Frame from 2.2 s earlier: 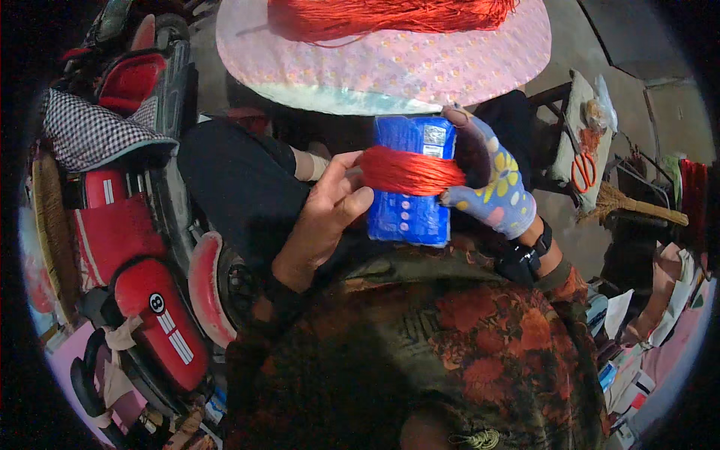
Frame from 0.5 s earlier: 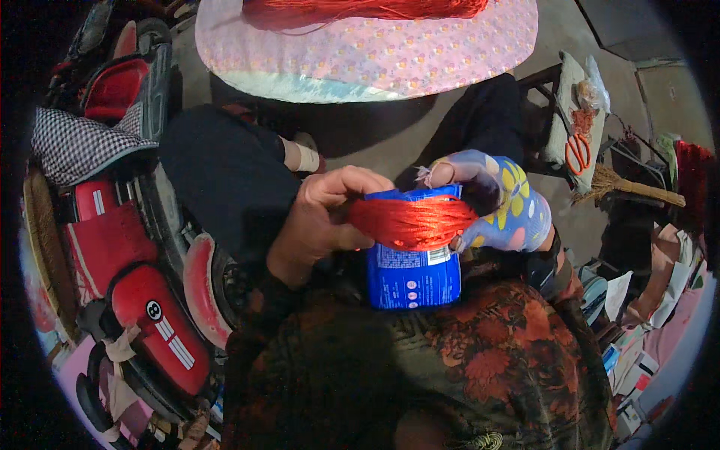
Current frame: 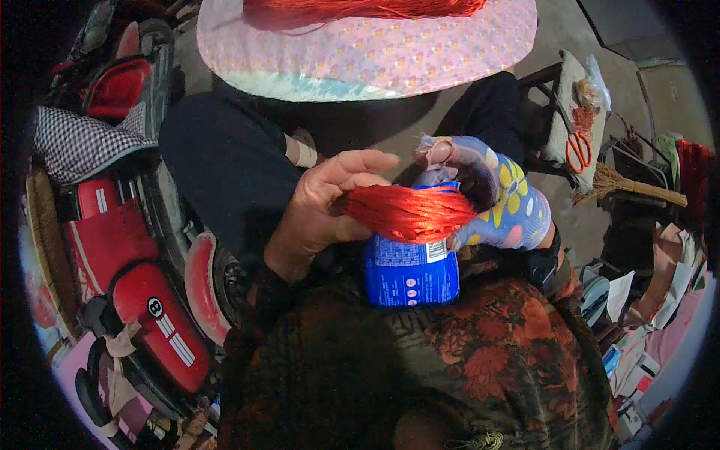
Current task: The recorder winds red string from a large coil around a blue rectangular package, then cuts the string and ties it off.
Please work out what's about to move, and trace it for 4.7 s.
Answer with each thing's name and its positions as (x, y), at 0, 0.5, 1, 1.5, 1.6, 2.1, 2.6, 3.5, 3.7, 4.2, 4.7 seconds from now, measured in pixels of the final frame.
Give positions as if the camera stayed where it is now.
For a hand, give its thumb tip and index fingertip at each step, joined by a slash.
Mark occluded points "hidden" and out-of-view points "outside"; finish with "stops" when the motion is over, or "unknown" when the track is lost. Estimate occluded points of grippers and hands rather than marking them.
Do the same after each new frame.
blue rectangular package: (412, 252) (402, 246) (416, 218) (310, 217) (275, 244) (314, 259) stops
small wound bundle of red string: (408, 213) (401, 162) (441, 120) (488, 99) (496, 90) (434, 137) (397, 170) (389, 148) (370, 141) (398, 163) (387, 145)
left hand: (376, 241)/(386, 161) (364, 175)/(382, 133) (393, 212)/(393, 140) (292, 219)/(308, 148) (255, 250)/(276, 179) (373, 195)/(373, 135) (379, 170)/(393, 93) (438, 179)/(415, 74) (411, 150)/(393, 76) (409, 192)/(419, 172) (419, 156)/(408, 155)
right hand: (451, 256)/(427, 150) (444, 188)/(409, 134) (455, 142)/(457, 101) (521, 90)/(506, 84) (517, 87)/(506, 72) (439, 150)/(430, 112) (407, 173)/(406, 141) (390, 166)/(390, 145) (382, 151)/(383, 142) (416, 165)/(418, 145) (586, 130)/(585, 130)

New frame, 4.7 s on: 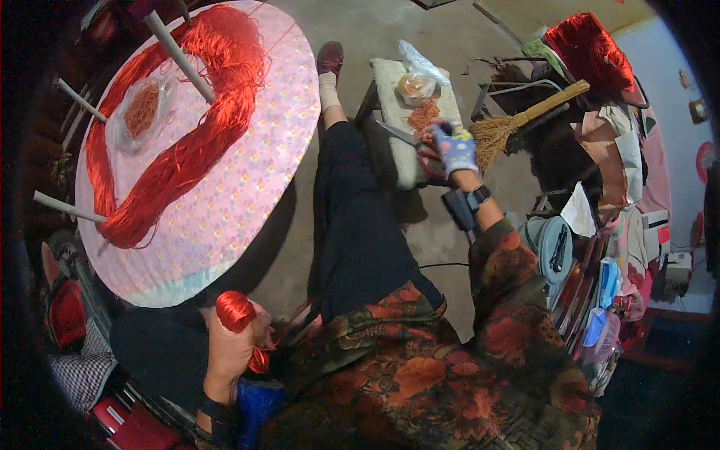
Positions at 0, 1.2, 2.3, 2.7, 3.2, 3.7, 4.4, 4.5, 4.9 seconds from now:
small wound bundle of red string: (242, 324) (238, 326) (233, 323) (224, 323) (225, 342) (210, 347) (217, 338) (217, 333) (225, 324)
reddish rubber band: hidden (448, 125) (450, 128) (349, 149) (250, 316) (235, 318) (345, 195) hidden hidden
left hand: (269, 314)/(262, 317) (263, 315)/(259, 318) (257, 311)/(253, 316) (245, 302)/(243, 309) (252, 336)/(247, 319) (212, 327)/(223, 323) (225, 313)/(232, 314) (227, 310)/(234, 313) (239, 303)/(243, 304)
right hand: (431, 127)/(432, 125) (463, 120)/(458, 118) (455, 114)/(453, 112) (388, 144)/(377, 141) (259, 313)/(260, 304) (244, 309)/(247, 306) (360, 184)/(360, 182) (408, 144)/(409, 142) (460, 118)/(461, 117)

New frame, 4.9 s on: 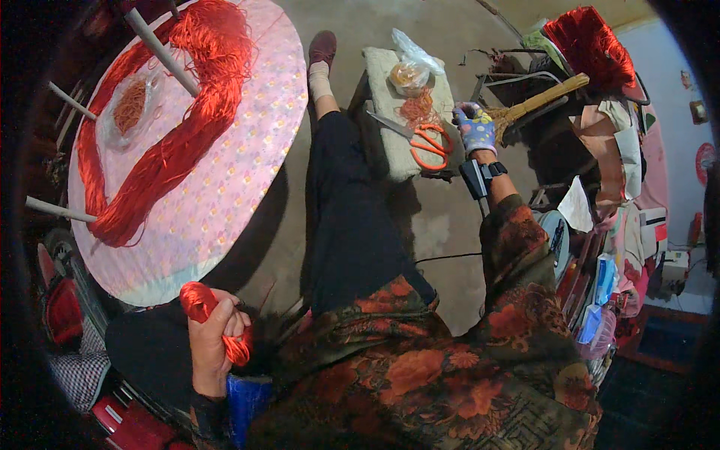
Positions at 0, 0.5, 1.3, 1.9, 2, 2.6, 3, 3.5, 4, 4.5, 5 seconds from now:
small wound bundle of red string: (213, 321) (212, 319) (213, 317) (215, 316) (215, 318) (214, 324) (211, 324) (242, 319) (224, 327) (236, 296) (218, 335)
tan rubber band: hidden hidden (438, 133) (425, 135) (402, 142) (238, 306) (235, 294) (244, 314) (225, 316) (231, 315) (236, 315)
left hand: (227, 299)/(230, 300) (226, 297)/(230, 299) (228, 295)/(230, 296) (230, 296)/(231, 296) (230, 297)/(230, 296) (233, 310)/(239, 310) (224, 307)/(228, 309) (262, 317)/(261, 312) (236, 314)/(238, 312) (245, 293)/(243, 286) (239, 329)/(238, 323)
right hand: (457, 109)/(458, 107) (448, 118)/(449, 116) (443, 143)/(440, 138) (434, 133)/(428, 135) (421, 143)/(412, 145) (253, 318)/(251, 310) (254, 300)/(244, 290) (249, 325)/(205, 303) (254, 324)/(251, 307) (253, 357)/(237, 352) (266, 305)/(265, 296)

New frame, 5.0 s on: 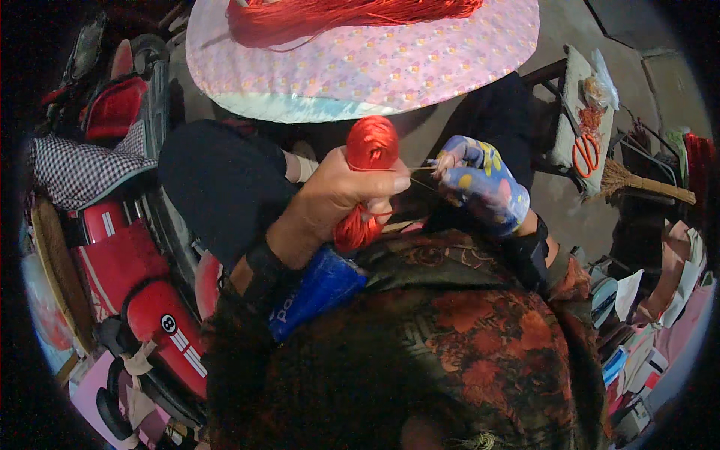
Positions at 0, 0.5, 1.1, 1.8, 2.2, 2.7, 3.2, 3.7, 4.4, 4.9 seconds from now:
blue rectangular package: (318, 290) (318, 290) (318, 290) (318, 290) (318, 290) (318, 290) (318, 290) (294, 295) (299, 288) (293, 291)
small wound bundle of red string: (367, 178) (386, 183) (367, 164) (417, 192) (390, 181) (409, 190) (378, 152) (158, 171) (174, 193) hidden
tan rubber band: (403, 170) (386, 160) (366, 149) (416, 188) (391, 147) (386, 144) (379, 140) hidden hidden hidden
left hand: (408, 183)/(401, 179) (416, 195)/(408, 180) (397, 145)/(389, 157) (427, 205)/(419, 192) (400, 163)/(406, 150) (412, 199)/(413, 147) (392, 158)/(389, 131) (147, 166)/(152, 141) (165, 185)/(165, 182) (115, 169)/(124, 150)
right hand: (445, 179)/(439, 172) (414, 207)/(394, 185) (425, 183)/(423, 166) (433, 139)/(431, 140) (427, 167)/(406, 128) (404, 221)/(381, 139) (411, 196)/(407, 192) (335, 298)/(303, 251) (328, 291)/(303, 245) (324, 290)/(297, 246)

